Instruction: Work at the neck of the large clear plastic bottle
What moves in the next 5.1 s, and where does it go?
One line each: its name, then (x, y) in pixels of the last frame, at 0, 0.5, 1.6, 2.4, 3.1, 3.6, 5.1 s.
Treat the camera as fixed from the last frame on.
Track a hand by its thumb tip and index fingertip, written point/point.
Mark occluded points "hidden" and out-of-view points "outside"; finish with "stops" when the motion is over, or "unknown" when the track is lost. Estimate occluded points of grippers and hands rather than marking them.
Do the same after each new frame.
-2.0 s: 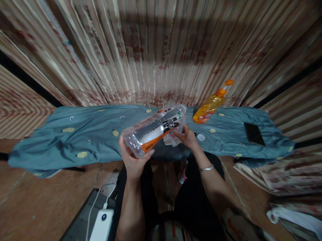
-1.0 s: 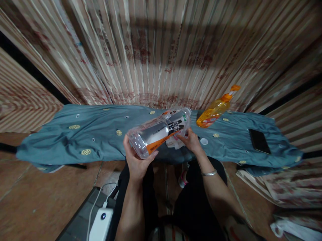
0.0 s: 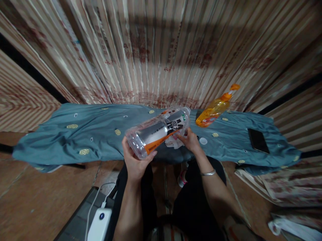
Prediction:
small black tool: hidden hidden hidden hidden (195, 139) (196, 138) (191, 131)
right hand: (177, 135)/(181, 131) (176, 135)/(181, 132) (176, 135)/(181, 131) (175, 136)/(181, 130) (193, 133)/(195, 127) (193, 139)/(195, 132) (189, 133)/(190, 127)

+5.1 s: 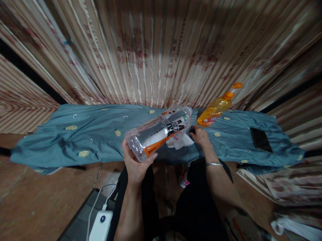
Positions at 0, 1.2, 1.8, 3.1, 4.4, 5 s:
right hand: (190, 133)/(191, 127) (175, 133)/(179, 129) (174, 133)/(180, 131) stops

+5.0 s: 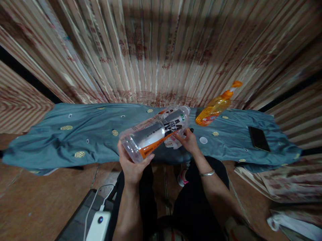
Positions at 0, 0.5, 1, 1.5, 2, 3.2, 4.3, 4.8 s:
right hand: (174, 134)/(179, 131) (174, 134)/(179, 130) (174, 134)/(179, 131) (174, 134)/(179, 130) (174, 134)/(179, 130) (173, 136)/(181, 125) (189, 132)/(189, 127) (190, 131)/(190, 127)

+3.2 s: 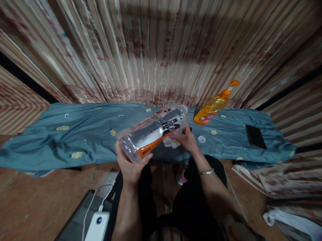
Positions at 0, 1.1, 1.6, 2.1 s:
right hand: (171, 136)/(179, 124) (187, 131)/(188, 126) stops

